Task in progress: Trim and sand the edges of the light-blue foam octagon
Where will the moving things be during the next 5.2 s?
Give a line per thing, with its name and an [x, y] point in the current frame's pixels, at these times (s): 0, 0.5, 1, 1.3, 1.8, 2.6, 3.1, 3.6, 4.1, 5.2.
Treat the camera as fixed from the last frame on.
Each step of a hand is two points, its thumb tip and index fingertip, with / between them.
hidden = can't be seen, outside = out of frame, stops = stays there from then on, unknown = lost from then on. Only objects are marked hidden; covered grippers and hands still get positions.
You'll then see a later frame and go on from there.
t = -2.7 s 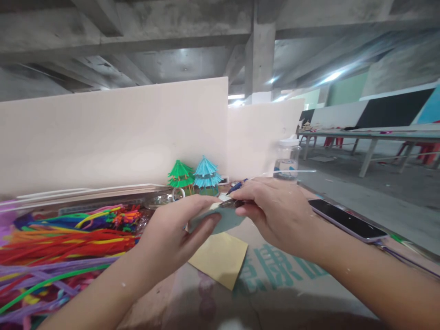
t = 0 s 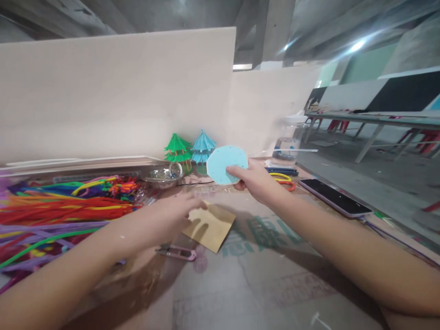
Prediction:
light-blue foam octagon: [227, 165] [221, 178] [220, 181] [222, 198] [220, 200] [216, 196] [213, 193] [216, 194] [215, 193] [215, 199]
left hand: [188, 221]/[204, 215] [169, 223]/[174, 225] [196, 230]/[202, 227] [210, 229]/[211, 220] [209, 223]/[211, 222] [210, 223]/[212, 223] [210, 223]/[210, 223] [210, 223]/[210, 222] [210, 223]/[212, 224] [202, 211]/[202, 210]
right hand: [226, 168]/[231, 170] [221, 183]/[224, 183] [221, 185]/[222, 185] [224, 200]/[222, 201] [221, 207]/[218, 204] [218, 204]/[216, 204] [215, 201]/[210, 198] [218, 201]/[214, 197] [216, 201]/[214, 197] [212, 210]/[218, 217]

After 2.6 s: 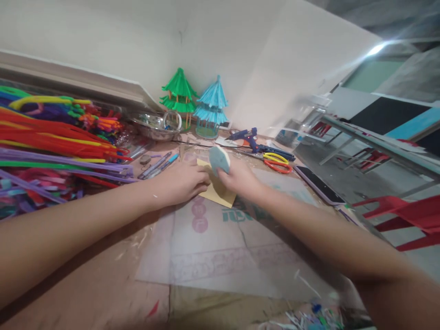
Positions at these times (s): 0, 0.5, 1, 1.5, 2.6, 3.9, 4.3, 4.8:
light-blue foam octagon: [219, 160] [216, 156] [219, 158] [218, 157] [226, 161] [222, 159] [238, 158] [232, 164]
left hand: [207, 187]/[207, 187] [207, 186]/[205, 187] [207, 186]/[205, 186] [207, 187]/[207, 188] [208, 171]/[206, 171] [206, 164]/[201, 184] [200, 174]/[214, 168] [207, 185]/[206, 187]
right hand: [220, 169]/[217, 169] [217, 165]/[210, 161] [220, 166]/[214, 161] [218, 165]/[215, 161] [223, 171]/[221, 181] [222, 187]/[220, 172] [234, 166]/[241, 171] [229, 171]/[232, 173]

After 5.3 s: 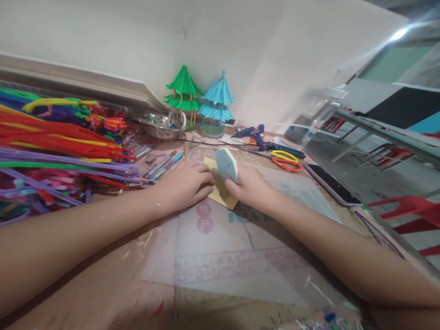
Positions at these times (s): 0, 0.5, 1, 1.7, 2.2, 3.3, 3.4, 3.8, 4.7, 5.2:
light-blue foam octagon: [227, 166] [231, 171] [226, 160] [229, 157] [217, 175] [221, 164] [222, 163] [222, 166] [233, 185] [236, 163]
left hand: [213, 188]/[211, 188] [213, 188]/[211, 188] [213, 188]/[211, 188] [212, 170]/[209, 176] [206, 163]/[200, 168] [202, 153]/[199, 171] [196, 150]/[197, 164] [209, 160]/[198, 170] [215, 183]/[212, 186] [215, 158]/[207, 164]
right hand: [226, 181]/[222, 179] [229, 181]/[222, 177] [227, 173]/[223, 170] [221, 173]/[217, 177] [222, 174]/[220, 175] [236, 156]/[225, 159] [238, 155]/[226, 158] [235, 155]/[227, 160] [231, 174]/[233, 174] [271, 137]/[247, 130]

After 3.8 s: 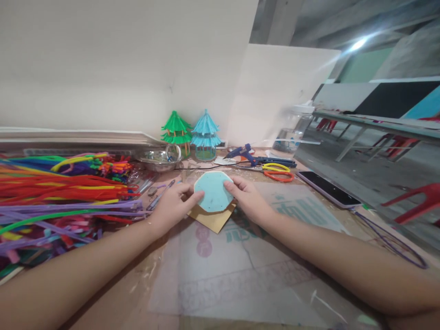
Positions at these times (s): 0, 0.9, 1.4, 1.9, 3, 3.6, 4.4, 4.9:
light-blue foam octagon: [214, 192] [221, 209] [218, 191] [236, 172] [232, 189] [228, 183] [230, 193] [222, 184]
yellow sandpaper sheet: [212, 215] [212, 215] [212, 215] [216, 207] [218, 210] [218, 210] [218, 210] [216, 207]
left hand: [201, 188]/[195, 197] [206, 209]/[204, 212] [203, 189]/[198, 193] [210, 202]/[208, 203] [213, 215]/[212, 208] stops
right hand: [222, 181]/[218, 185] [216, 201]/[220, 199] [235, 171]/[222, 164] [231, 177]/[228, 175] [230, 195]/[231, 193] [227, 188]/[225, 177] [227, 202]/[223, 199] [226, 198]/[223, 194]

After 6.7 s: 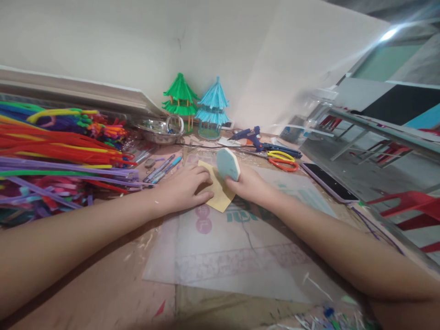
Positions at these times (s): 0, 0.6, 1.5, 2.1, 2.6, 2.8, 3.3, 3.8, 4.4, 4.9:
light-blue foam octagon: [228, 165] [225, 160] [221, 165] [236, 154] [222, 159] stops
left hand: [211, 193]/[209, 188] [211, 190]/[207, 186] [211, 190]/[207, 186] [208, 185]/[206, 179] [211, 180]/[204, 173] [209, 174]/[202, 176] [202, 163]/[201, 175] [201, 164]/[200, 174] [203, 165]/[197, 177] [204, 168]/[204, 174]
right hand: [226, 177]/[221, 174] [220, 172]/[220, 173] [219, 179]/[213, 170] [227, 159]/[230, 164] [222, 164]/[220, 175] [221, 165]/[220, 180] [218, 168]/[221, 181] [215, 170]/[220, 183] [220, 163]/[223, 172] [222, 162]/[223, 177]

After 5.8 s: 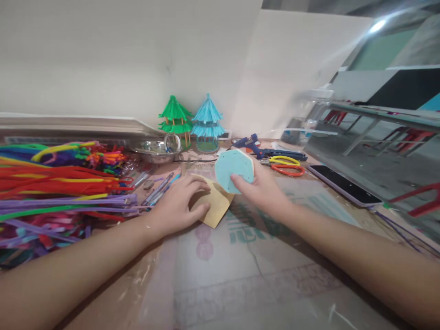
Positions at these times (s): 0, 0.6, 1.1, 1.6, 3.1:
light-blue foam octagon: [234, 171] [229, 179] [229, 187] [227, 176] [228, 172]
left hand: [208, 202]/[209, 194] [210, 211]/[212, 201] stops
right hand: [230, 179]/[226, 157] [229, 191]/[218, 169] [228, 199]/[221, 195] [228, 191]/[220, 182] [227, 178]/[230, 180]

